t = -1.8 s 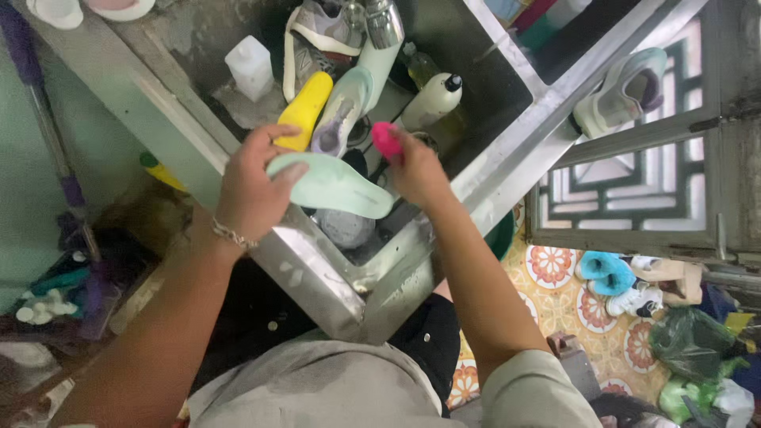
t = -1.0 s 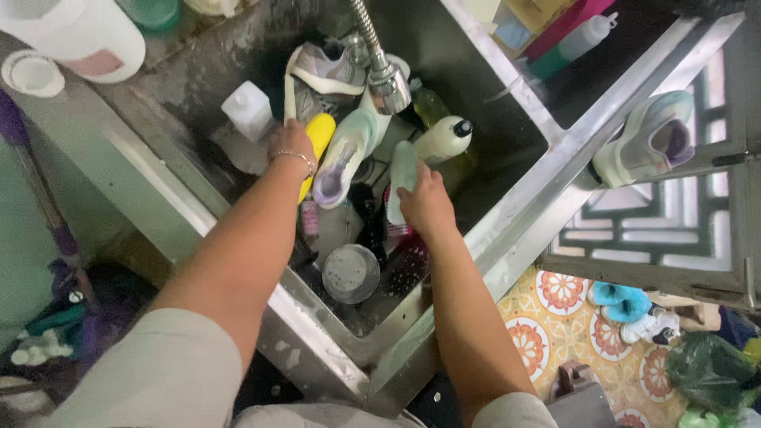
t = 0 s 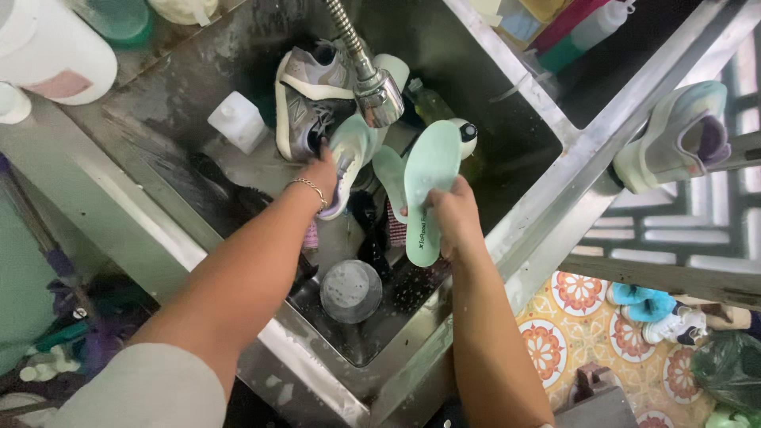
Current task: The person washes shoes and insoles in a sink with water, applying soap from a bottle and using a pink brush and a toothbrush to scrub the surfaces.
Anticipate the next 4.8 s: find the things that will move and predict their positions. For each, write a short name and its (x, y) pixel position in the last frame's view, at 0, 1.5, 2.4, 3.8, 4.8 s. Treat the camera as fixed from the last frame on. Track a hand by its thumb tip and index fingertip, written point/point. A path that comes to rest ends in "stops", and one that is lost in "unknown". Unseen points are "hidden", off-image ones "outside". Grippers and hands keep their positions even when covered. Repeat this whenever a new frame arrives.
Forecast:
mint insole with yellow underside: (429, 188) (374, 177) (354, 166) (388, 189) hidden
mint and lavender sneaker: (350, 157) (358, 120) (330, 102) (356, 134) (353, 142)
left hand: (326, 189)/(321, 149) (354, 160)/(350, 154) (305, 95)/(306, 115) (351, 103)/(367, 153) (344, 98)/(373, 102)
right hand: (407, 208)/(421, 177) (355, 195)/(357, 195) (344, 158)/(344, 144) (371, 168)/(364, 143) (379, 173)/(393, 170)

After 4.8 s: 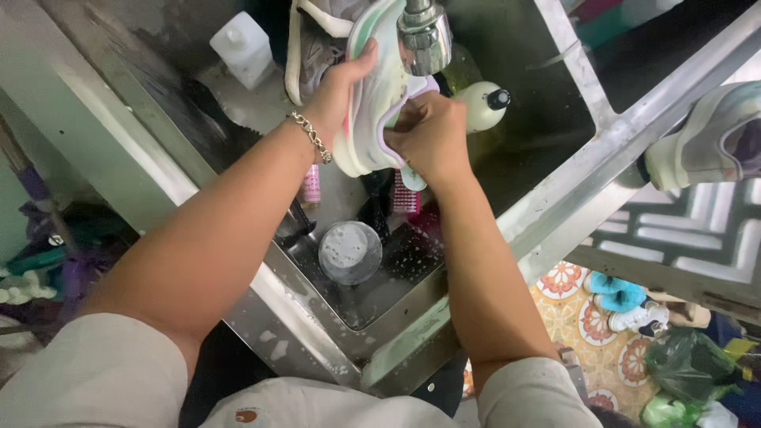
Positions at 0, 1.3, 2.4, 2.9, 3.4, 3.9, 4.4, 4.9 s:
pink scrub brush: (407, 196) (407, 196) (382, 177) (506, 235) (481, 336) (499, 308) (501, 317) (504, 334)
mint and lavender sneaker: (376, 95) (370, 121) (349, 117) (390, 179) (385, 325) (406, 329) (408, 309) (407, 300)
left hand: (374, 41)/(401, 52) (349, 78)/(374, 84) (385, 138)/(367, 128) (405, 186)/(385, 180) (419, 333)/(401, 326) (412, 331)/(394, 333) (417, 303)/(405, 306) (410, 299)/(401, 296)
right hand: (397, 134)/(413, 133) (414, 172)/(417, 170) (373, 188)/(415, 173) (478, 200)/(505, 209) (490, 261)/(493, 299) (507, 248)/(504, 280) (505, 254)/(506, 287) (486, 276)/(487, 307)

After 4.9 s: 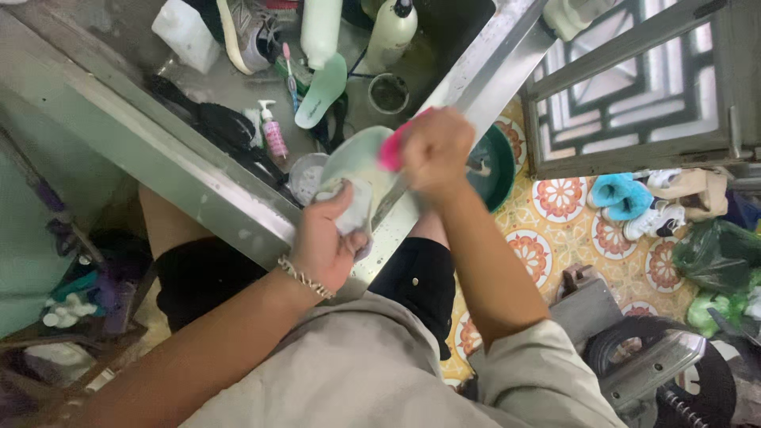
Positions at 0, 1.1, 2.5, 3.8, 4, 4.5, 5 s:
pink scrub brush: (400, 145) hidden (347, 182) (389, 153) (368, 170) (378, 162) (373, 167)
mint and lavender sneaker: (357, 184) (234, 155) (325, 200) (337, 202) (327, 198) stops
left hand: (355, 178)/(354, 187) (226, 154)/(233, 165) (302, 178)/(324, 195) (296, 183)/(316, 199) (285, 175)/(310, 186) (279, 182)/(312, 199) (289, 177)/(316, 192)
right hand: (404, 134)/(418, 166) (316, 194)/(319, 193) (327, 186)/(356, 194) (391, 143)/(408, 151) (361, 181)/(370, 188) (375, 161)/(389, 174) (368, 166)/(379, 177)

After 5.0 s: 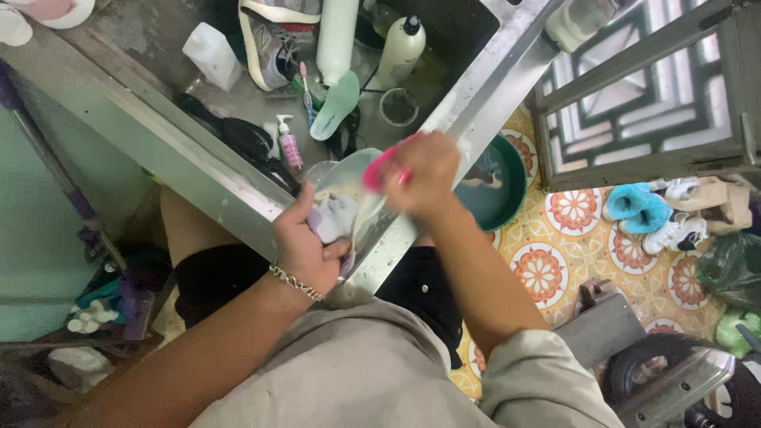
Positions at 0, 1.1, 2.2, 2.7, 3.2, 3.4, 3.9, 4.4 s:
pink scrub brush: (386, 168) (363, 187) (378, 170) (397, 158) (381, 169) (360, 187) (390, 162) (390, 164)
right hand: (382, 168)/(393, 179) (344, 202)/(369, 204) (370, 177)/(382, 185) (399, 147)/(412, 165) (376, 178)/(381, 187) (340, 200)/(363, 206) (391, 155)/(405, 172) (390, 165)/(400, 177)

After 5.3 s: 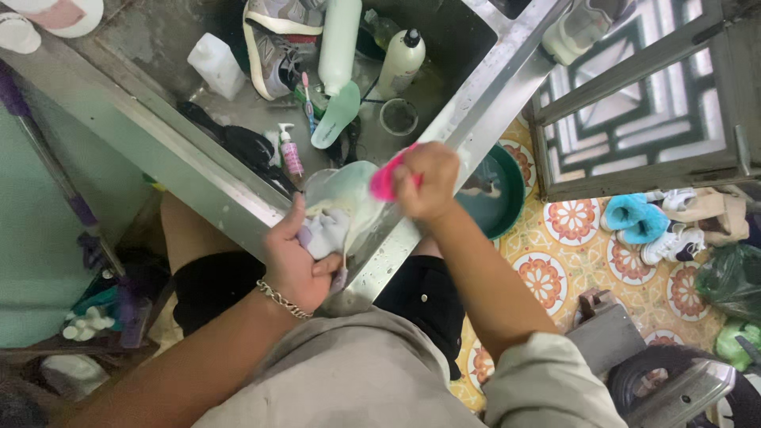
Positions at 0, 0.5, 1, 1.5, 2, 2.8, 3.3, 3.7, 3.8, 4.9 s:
pink scrub brush: (390, 177) (367, 201) (370, 196) (415, 151) (389, 241) (377, 264) (406, 214) (419, 199) (391, 229) hidden
mint and lavender sneaker: (342, 212) (331, 208) (336, 211) (337, 215) (324, 206) (333, 206) (342, 232) (348, 233) (337, 237) (345, 94)
left hand: (298, 197)/(327, 215) (296, 190)/(323, 204) (308, 195)/(328, 211) (293, 191)/(315, 210) (265, 190)/(294, 219) (282, 196)/(320, 215) (401, 279)/(380, 261) (412, 275)/(392, 255) (409, 268)/(395, 251) (333, 86)/(336, 100)
right hand: (396, 172)/(405, 187) (351, 220)/(379, 225) (358, 204)/(383, 220) (409, 143)/(426, 160) (377, 240)/(365, 170) (366, 263)/(342, 224) (404, 213)/(408, 227) (433, 184)/(436, 207) (380, 238)/(394, 252) (369, 109)/(363, 88)

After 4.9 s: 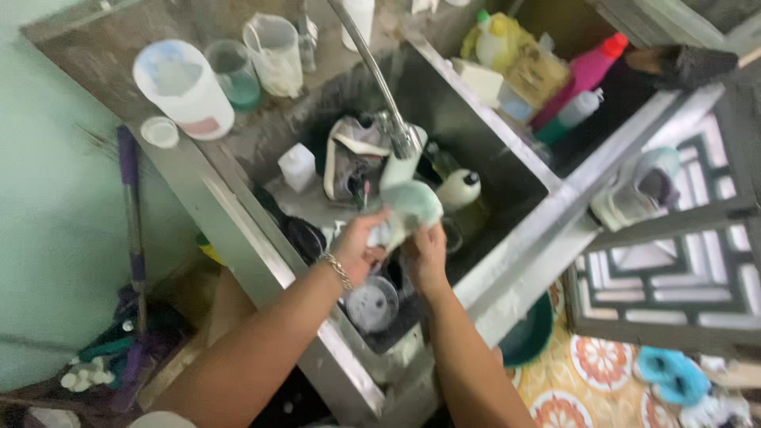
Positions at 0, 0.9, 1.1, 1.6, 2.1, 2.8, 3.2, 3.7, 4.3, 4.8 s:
mint and lavender sneaker: (400, 216) (375, 213) (372, 215) (388, 231) (381, 236) (397, 190) (401, 185) (420, 168) (437, 163) (457, 159)
left hand: (392, 210)/(391, 221) (364, 59)/(328, 31) (370, 112)/(348, 74) (409, 163)/(400, 158) (388, 173)/(389, 169) (399, 181)/(390, 187) (396, 169)/(389, 195) (408, 170)/(407, 186) (389, 206)/(398, 179) (402, 191)/(390, 208)
right hand: (418, 232)/(415, 211) (401, 185)/(399, 193) (401, 181)/(409, 190) (418, 172)/(415, 170) (405, 172)/(404, 184) (431, 158)/(437, 136) (399, 172)/(408, 166) (427, 149)/(429, 154) (443, 145)/(453, 151) (470, 144)/(491, 152)

